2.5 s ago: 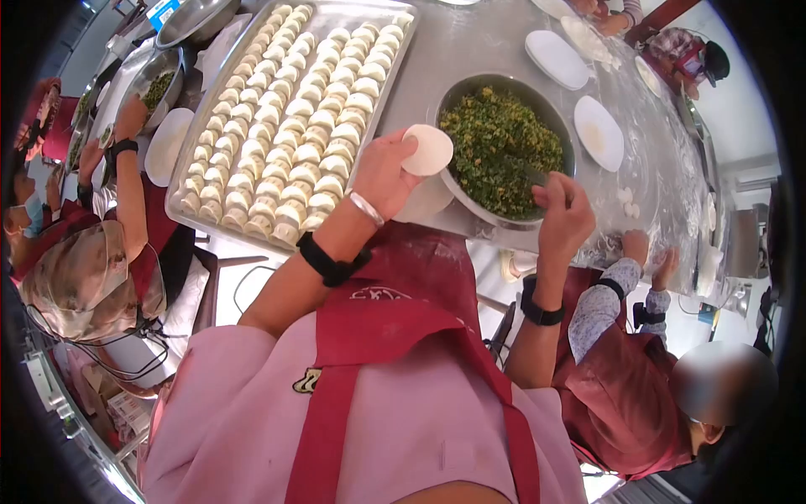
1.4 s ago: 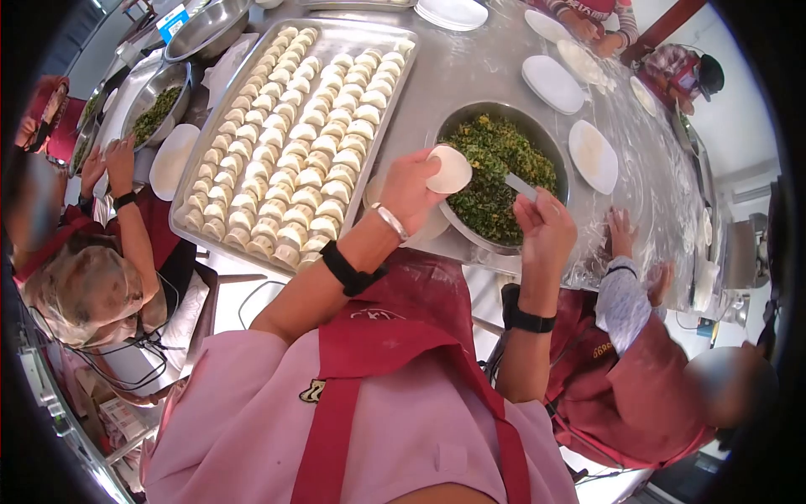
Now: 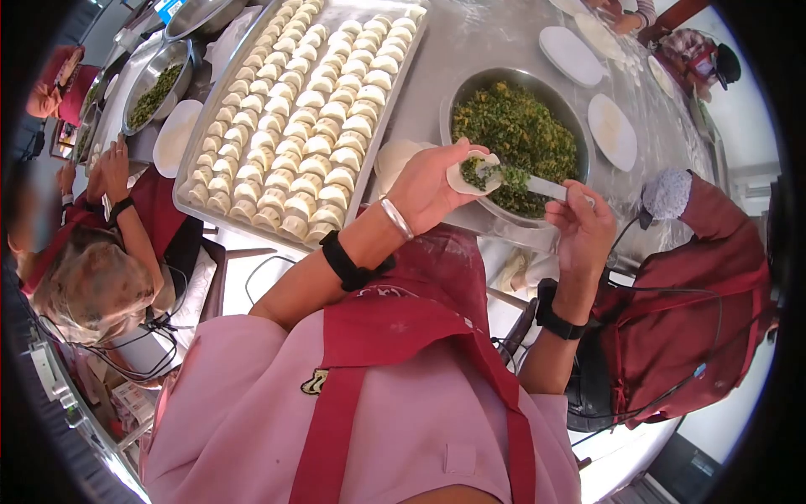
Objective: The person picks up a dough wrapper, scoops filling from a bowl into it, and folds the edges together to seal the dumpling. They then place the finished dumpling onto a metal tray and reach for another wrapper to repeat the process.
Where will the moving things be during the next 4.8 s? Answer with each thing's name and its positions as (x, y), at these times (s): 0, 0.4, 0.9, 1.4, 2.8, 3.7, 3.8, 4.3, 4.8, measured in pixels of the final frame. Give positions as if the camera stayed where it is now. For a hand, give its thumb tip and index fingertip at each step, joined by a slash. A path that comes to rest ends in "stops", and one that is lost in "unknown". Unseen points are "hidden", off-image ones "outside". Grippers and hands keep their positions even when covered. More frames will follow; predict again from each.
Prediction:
round dough wrapper (dumpling): (474, 174) (477, 175) (479, 177) (464, 176) (420, 218) (458, 194) (460, 194) (465, 202) (473, 188)
flat metal filling spatula: (542, 186) (536, 183) (536, 185) (538, 202) hidden (563, 222) stops
left hand: (459, 138)/(488, 152) (463, 140)/(488, 154) (470, 141)/(495, 157) (452, 148)/(476, 155) (403, 195)/(431, 197) (449, 173)/(471, 168) (450, 175)/(472, 169) (459, 189)/(481, 185) (480, 198)/(490, 171)
right hand: (577, 186)/(567, 182) (569, 185)/(561, 181) (570, 181)/(560, 179) (555, 204)/(556, 203) (505, 217)/(507, 212) (470, 223)/(470, 204) (468, 222)/(471, 206) (481, 201)/(485, 193) (489, 187)/(496, 175)

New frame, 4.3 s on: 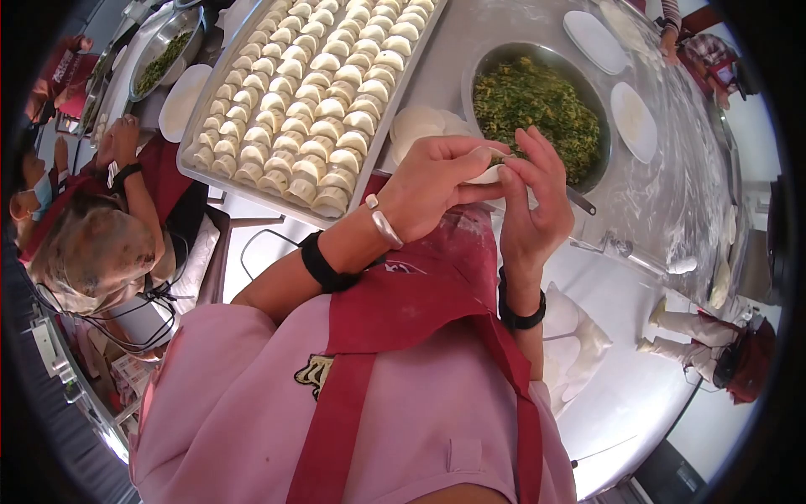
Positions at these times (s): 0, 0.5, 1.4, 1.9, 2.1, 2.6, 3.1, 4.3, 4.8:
round dough wrapper (dumpling): (489, 168) (499, 153) (524, 137) (526, 134) (524, 139) (518, 146) (506, 153) (516, 153) (500, 162)
left hand: (483, 152)/(506, 151) (506, 164)/(516, 137) (520, 139)/(529, 121) (516, 141)/(525, 120) (518, 145)/(528, 125) (514, 150)/(524, 131) (505, 153)/(518, 138) (516, 172)/(527, 134) (507, 175)/(521, 145)
right hand: (506, 168)/(511, 159) (515, 153)/(524, 141) (540, 142)/(550, 122) (530, 148)/(539, 135) (533, 149)/(540, 141) (525, 155)/(535, 133) (520, 161)/(533, 141) (526, 161)/(532, 148) (506, 165)/(512, 151)

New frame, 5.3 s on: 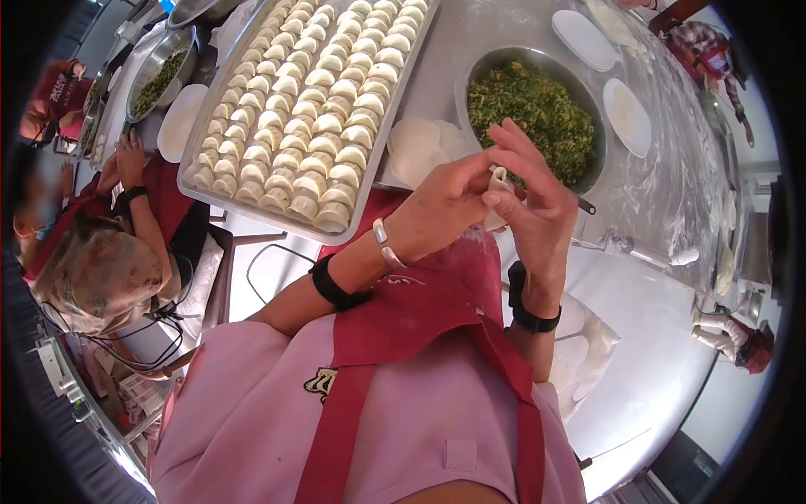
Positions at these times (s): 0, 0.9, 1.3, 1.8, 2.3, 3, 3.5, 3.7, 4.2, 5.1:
round dough wrapper (dumpling): (499, 184) (489, 177) (482, 174) (489, 173) (490, 177) (475, 206) (483, 175) (477, 180) (478, 184) (480, 193)
left hand: (499, 201)/(515, 161) (491, 192)/(501, 158) (459, 156)/(493, 142) (462, 161)/(496, 138) (463, 156)/(503, 147) (466, 154)/(500, 169) (484, 198)/(500, 169) (482, 196)/(499, 175) (484, 198)/(498, 189) (478, 216)/(499, 197)
right hand: (485, 192)/(493, 155) (488, 172)/(495, 142) (489, 168)/(493, 130) (498, 175)/(516, 147) (504, 171)/(510, 152) (482, 208)/(486, 194) (487, 178)/(493, 168) (483, 180)/(487, 170) (482, 183)/(486, 175) (468, 202)/(476, 179)

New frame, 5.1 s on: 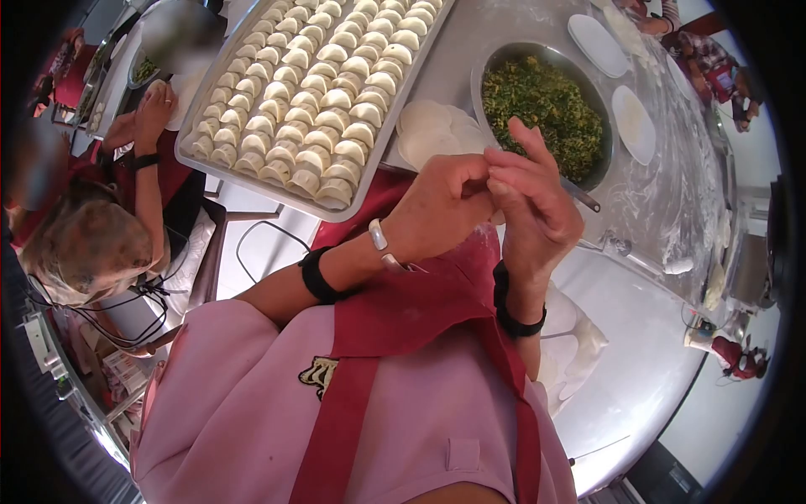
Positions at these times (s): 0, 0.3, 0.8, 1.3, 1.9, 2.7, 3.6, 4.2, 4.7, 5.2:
round dough wrapper (dumpling): (499, 175) (500, 178) (493, 169) (487, 161) (471, 118) hidden hidden hidden hidden hidden
left hand: (493, 200)/(514, 183) (506, 204)/(520, 169) (503, 128)/(530, 141) (489, 116)/(519, 125) (477, 114)/(488, 109) outside outside outside (389, 191)/(401, 187) (417, 185)/(426, 180)
right hand: (487, 183)/(498, 160) (497, 182)/(511, 153) (502, 157)/(508, 131) (492, 149)/(498, 116) (511, 144)/(523, 102) (514, 180)/(512, 166) (521, 176)/(519, 159) (461, 178)/(464, 157) (449, 150)/(457, 138) (461, 147)/(464, 140)

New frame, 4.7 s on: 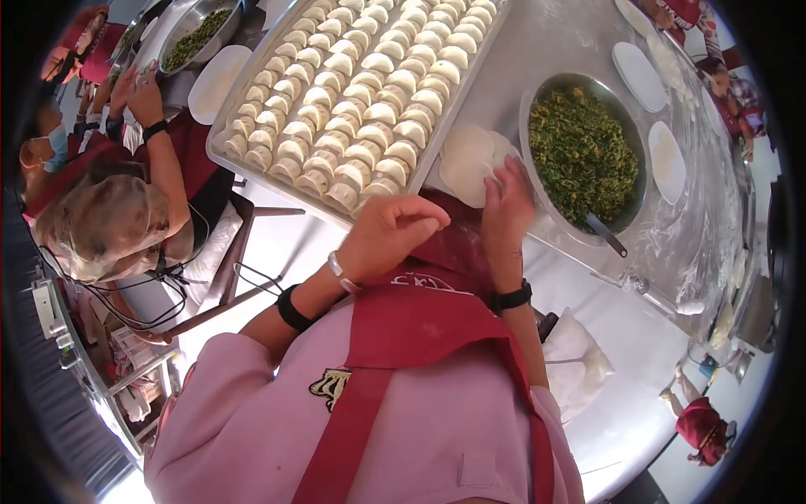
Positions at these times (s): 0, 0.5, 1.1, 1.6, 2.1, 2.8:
flat metal filling spatula: (603, 232) (603, 232) (603, 232) (611, 217) (618, 201) (598, 177)
round dough wrapper: (474, 173) (475, 172) (504, 210) (517, 211) (502, 207) (501, 159)
left hand: (431, 223)/(443, 219) (459, 219)/(467, 212) (509, 201)/(524, 194) (536, 217)/(539, 199) (522, 206)/(524, 195) (506, 142)/(518, 138)
right hand: (490, 180)/(499, 169) (504, 182)/(508, 175) (583, 256)/(586, 248) (611, 220)/(613, 215) (638, 207)/(635, 203) (624, 185)/(614, 180)

